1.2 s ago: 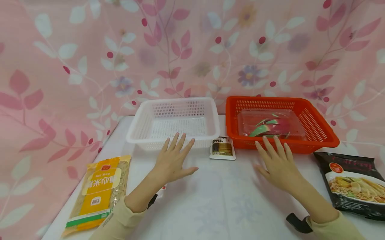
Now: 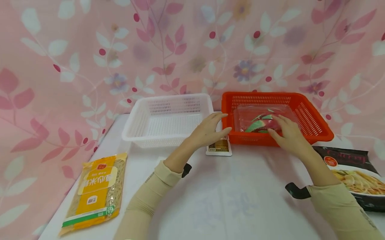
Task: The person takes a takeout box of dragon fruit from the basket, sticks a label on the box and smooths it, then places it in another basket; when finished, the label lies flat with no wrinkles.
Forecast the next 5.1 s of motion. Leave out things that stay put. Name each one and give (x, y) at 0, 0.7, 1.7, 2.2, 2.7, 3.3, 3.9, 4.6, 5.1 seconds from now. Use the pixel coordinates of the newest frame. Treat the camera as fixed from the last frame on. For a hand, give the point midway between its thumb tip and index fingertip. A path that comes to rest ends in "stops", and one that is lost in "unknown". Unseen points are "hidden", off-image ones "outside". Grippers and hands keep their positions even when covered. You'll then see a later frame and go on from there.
clear plastic box of dragon fruit: (266, 119) (263, 120) (264, 120) (264, 120) (263, 119) (266, 114) (265, 109) (259, 110) (248, 123)
left hand: (229, 122) (243, 114) (253, 117) (252, 118) (251, 116) (250, 110) (249, 102) (238, 107) (219, 128)
right hand: (271, 124) (280, 113) (281, 113) (280, 113) (280, 113) (285, 107) (290, 96) (286, 101) (274, 124)

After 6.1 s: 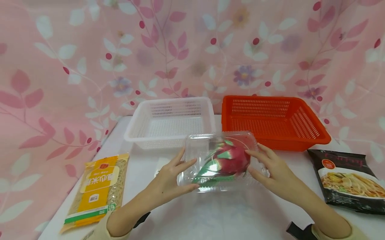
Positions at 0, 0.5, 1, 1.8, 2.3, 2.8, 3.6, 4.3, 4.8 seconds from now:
clear plastic box of dragon fruit: (221, 161) (216, 168) (214, 169) (212, 169) stops
red and white fruit label sticker: (159, 176) (159, 176) (159, 176) (159, 176) (159, 176) (160, 176) (160, 172) (166, 164) (195, 165)
white label backing strip: (161, 167) (161, 167) (161, 167) (161, 167) (161, 167) (161, 174) (164, 172) (170, 160) (198, 158)
left hand: (197, 173) (192, 179) (191, 178) (180, 180) (156, 172) (162, 174) (161, 174) (171, 165) (198, 164)
right hand: (246, 162) (238, 169) (236, 170) (236, 167) (238, 165) (238, 165) (236, 168) (226, 169) (210, 167)

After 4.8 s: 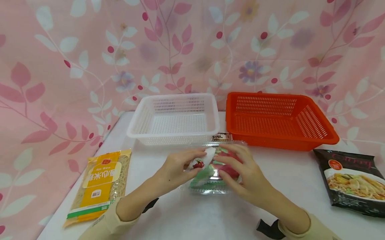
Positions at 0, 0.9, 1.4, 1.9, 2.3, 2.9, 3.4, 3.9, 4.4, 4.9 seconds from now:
red and white fruit label sticker: (199, 164) (212, 169) (210, 171) (214, 171) (216, 170) (220, 172) (223, 171) stops
white label backing strip: (203, 159) (210, 174) (207, 166) (199, 163) (189, 162) (160, 161) (169, 174) (169, 178) (168, 180) (168, 182)
left hand: (202, 164) (220, 168) (214, 170) (206, 168) (193, 166) (164, 164) (171, 177) (169, 186) (167, 187) (163, 188)
right hand: (215, 167) (215, 166) (214, 168) (216, 168) (218, 165) (221, 167) (224, 167) stops

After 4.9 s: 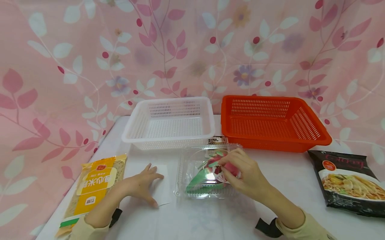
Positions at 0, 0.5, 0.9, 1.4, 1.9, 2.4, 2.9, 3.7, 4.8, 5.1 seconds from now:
red and white fruit label sticker: (219, 173) (218, 171) (216, 166) (212, 162) (213, 162) (215, 164) (215, 163) stops
white label backing strip: (162, 186) (156, 178) stops
left hand: (159, 192) (164, 172) (185, 171) (211, 175) (213, 168) (210, 172) (210, 172) (210, 171) (217, 179) (221, 185)
right hand: (220, 169) (220, 168) (217, 164) (212, 163) (213, 162) (214, 157) stops

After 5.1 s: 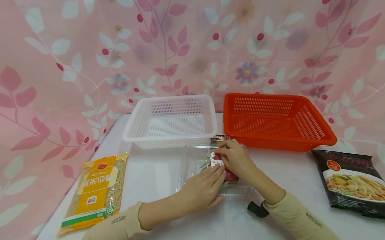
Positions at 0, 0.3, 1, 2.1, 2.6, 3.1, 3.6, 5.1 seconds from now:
clear plastic box of dragon fruit: (217, 171) (217, 171) (217, 171) (216, 171) (216, 171) (216, 173) (212, 168) (173, 117)
red and white fruit label sticker: (217, 161) (216, 162) (216, 163) (216, 162) (217, 163) (216, 164) (212, 159) (175, 108)
left hand: (224, 186) (222, 182) (222, 186) (197, 167) (198, 167) (200, 167) (194, 163) (153, 108)
right hand: (215, 154) (216, 157) (217, 159) (224, 167) (225, 167) (225, 167) (222, 163) (184, 110)

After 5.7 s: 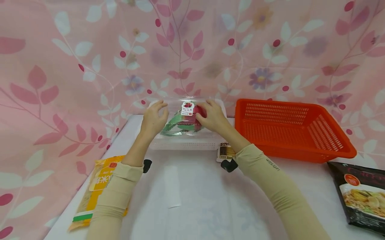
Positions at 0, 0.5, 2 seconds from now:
clear plastic box of dragon fruit: (184, 119) (186, 123) (186, 127)
red and white fruit label sticker: (188, 109) (189, 115) (187, 121)
left hand: (166, 107) (169, 112) (169, 120)
right hand: (196, 109) (197, 115) (195, 122)

